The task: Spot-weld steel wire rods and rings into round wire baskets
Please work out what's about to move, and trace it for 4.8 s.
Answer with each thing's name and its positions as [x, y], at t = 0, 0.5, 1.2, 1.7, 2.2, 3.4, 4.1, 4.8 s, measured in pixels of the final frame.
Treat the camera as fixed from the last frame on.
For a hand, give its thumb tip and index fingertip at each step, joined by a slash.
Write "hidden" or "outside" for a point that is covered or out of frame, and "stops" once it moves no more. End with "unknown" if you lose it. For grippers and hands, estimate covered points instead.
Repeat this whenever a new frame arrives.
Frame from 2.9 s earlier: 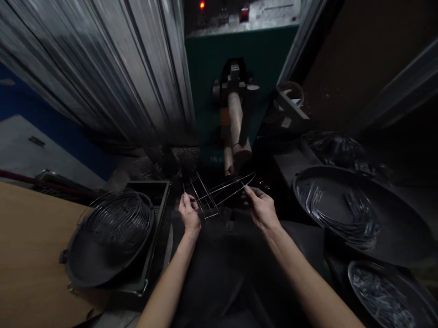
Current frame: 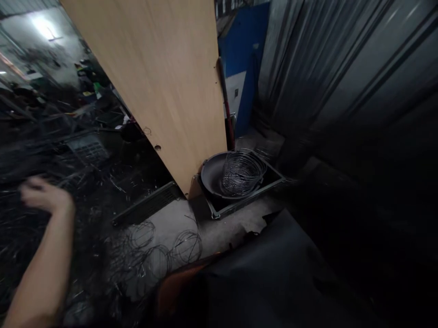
round wire basket frame: hidden hidden [430, 281] outside outside outside outside outside

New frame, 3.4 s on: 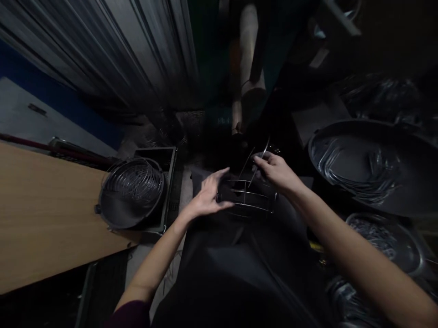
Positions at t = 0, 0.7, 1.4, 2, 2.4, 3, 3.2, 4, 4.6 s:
round wire basket frame: [246, 198] [249, 162] [247, 152] [244, 148] [242, 149] [242, 149] [242, 149] [241, 153] [237, 153]
U-shaped steel wire rod: [257, 162] [246, 137] [249, 128] [249, 129] [254, 122] [254, 122] [254, 122] [246, 134] [240, 136]
U-shaped steel wire rod: hidden hidden hidden hidden hidden [398, 161] outside [269, 116] [247, 126]
left hand: [238, 202]/[234, 171] [236, 164]/[228, 135] [235, 152]/[227, 121] [235, 147]/[226, 116] [222, 157]/[211, 127] [275, 195]/[283, 189] [386, 195]/[392, 172] [231, 154]/[225, 119] [222, 145]/[210, 119]
right hand: [250, 155]/[253, 161] [242, 117]/[248, 120] [241, 109]/[249, 112] [241, 108]/[248, 110] [316, 122]/[312, 125] [404, 159]/[401, 158] outside [266, 106]/[266, 112] [245, 105]/[251, 113]

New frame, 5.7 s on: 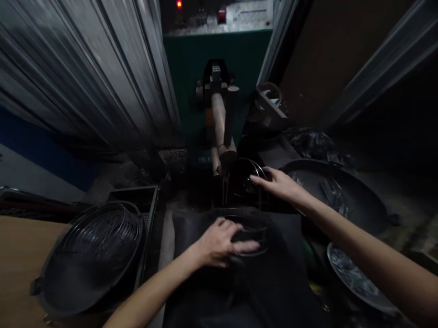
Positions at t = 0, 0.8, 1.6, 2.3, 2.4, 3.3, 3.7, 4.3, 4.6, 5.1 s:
round wire basket frame: [243, 232] [244, 262] [235, 260] [236, 241] [235, 231] [224, 192] stops
U-shaped steel wire rod: [236, 173] hidden [230, 208] [231, 196] [225, 195] hidden hidden hidden hidden hidden
U-shaped steel wire rod: [252, 166] [230, 201] [237, 208] [237, 193] [232, 189] [230, 179] [228, 177] [230, 171] [235, 172] [242, 175]
left hand: [238, 256]/[250, 239] [242, 221]/[242, 215] [244, 215]/[240, 219] [226, 250]/[224, 221] [224, 239]/[221, 209] [216, 195]/[207, 177] [215, 191]/[206, 172] [211, 191]/[204, 181] [208, 190]/[201, 180] [207, 188]/[197, 173]
right hand: [251, 176]/[255, 177] [233, 191]/[223, 186] [229, 251]/[223, 244] [225, 217]/[230, 215] [224, 203]/[230, 202] [222, 162]/[228, 163] [221, 162]/[228, 163] [221, 161]/[231, 163] [219, 158]/[227, 160] unknown

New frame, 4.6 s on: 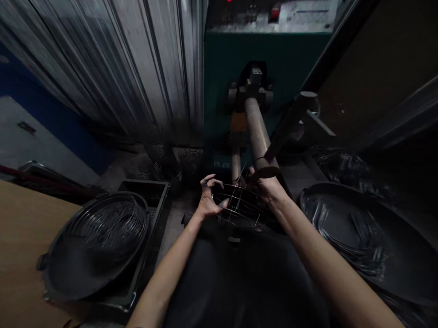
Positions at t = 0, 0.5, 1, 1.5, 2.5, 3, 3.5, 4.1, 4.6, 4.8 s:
round wire basket frame: [241, 204] [240, 203] [253, 226] [269, 263] outside [264, 324] [265, 319] [259, 321] outside [256, 319]
U-shaped steel wire rod: hidden hidden [277, 194] [279, 226] [249, 212] [245, 190] [248, 190] [246, 191] [249, 204] [260, 191]
U-shaped steel wire rod: [264, 188] [272, 192] [282, 197] [284, 230] [251, 212] [247, 190] [250, 190] [247, 191] [251, 205] [263, 191]
left hand: [227, 200]/[221, 188] [227, 198]/[218, 180] [234, 221]/[235, 201] [259, 227]/[258, 236] [240, 220]/[243, 212] [237, 194]/[238, 190] [236, 193]/[237, 191] [231, 192]/[229, 195] [212, 217]/[218, 211] [178, 262]/[188, 271]

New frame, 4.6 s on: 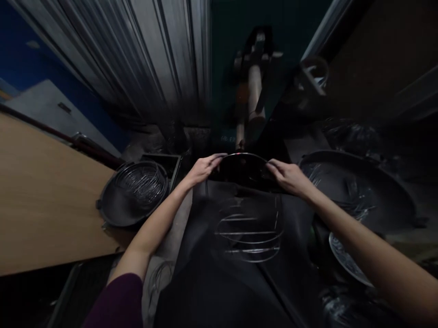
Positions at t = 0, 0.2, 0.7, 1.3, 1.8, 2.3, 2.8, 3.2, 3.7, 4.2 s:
round wire basket frame: [249, 232] [242, 217] [227, 188] [229, 175] [220, 169] [219, 168] [218, 167] [218, 165] stops
U-shaped steel wire rod: [243, 154] [250, 141] [259, 162] [257, 160] [245, 156] [243, 153] [242, 152] [241, 150] [241, 148] [240, 144]
U-shaped steel wire rod: [244, 154] [252, 141] [260, 168] [258, 166] [246, 162] [244, 159] [243, 158] [242, 157] [243, 157] [242, 154]
short metal piece: hidden hidden hidden hidden [249, 157] [246, 154] [245, 152] [244, 151] [244, 149] [242, 148]
left hand: [215, 162]/[220, 161] [193, 194]/[199, 203] [205, 173]/[211, 178] [217, 165]/[220, 165] [207, 162]/[211, 163] [207, 161]/[211, 160] [206, 157]/[211, 158] [206, 155]/[211, 156] [206, 151]/[210, 152] [205, 148]/[211, 149]
right hand: [267, 167]/[266, 172] [280, 161]/[278, 166] [343, 235]/[345, 235] [320, 201]/[320, 205] [250, 157]/[254, 162] [247, 156]/[250, 161] [245, 154]/[249, 159] [244, 151]/[248, 157] [260, 158]/[260, 162] [256, 162]/[254, 166]

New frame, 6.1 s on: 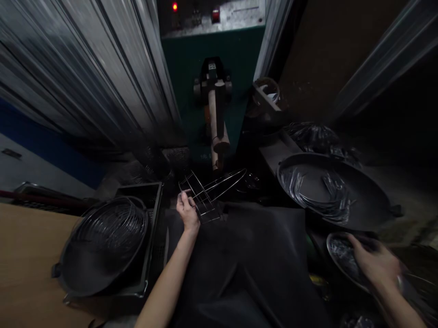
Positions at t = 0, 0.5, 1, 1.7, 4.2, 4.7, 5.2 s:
round wire basket frame: [199, 197] [191, 194] [191, 194] [192, 197] hidden hidden hidden
U-shaped steel wire rod: [226, 178] [216, 176] [216, 175] [213, 175] hidden hidden hidden
U-shaped steel wire rod: [228, 187] [219, 185] [218, 181] [216, 183] hidden hidden hidden
short metal piece: hidden [228, 180] [220, 174] [221, 173] hidden hidden hidden
round wire basket frame: hidden hidden hidden hidden hidden [148, 207] [238, 220]
left hand: [183, 191]/[189, 192] [174, 192]/[182, 192] [175, 187]/[183, 189] [174, 183]/[182, 186] [102, 243]/[99, 249] [116, 202]/[122, 213] [243, 208]/[241, 204]
right hand: [343, 229]/[351, 238] [227, 181]/[230, 183] [221, 177]/[225, 177] [220, 174]/[224, 175] unknown

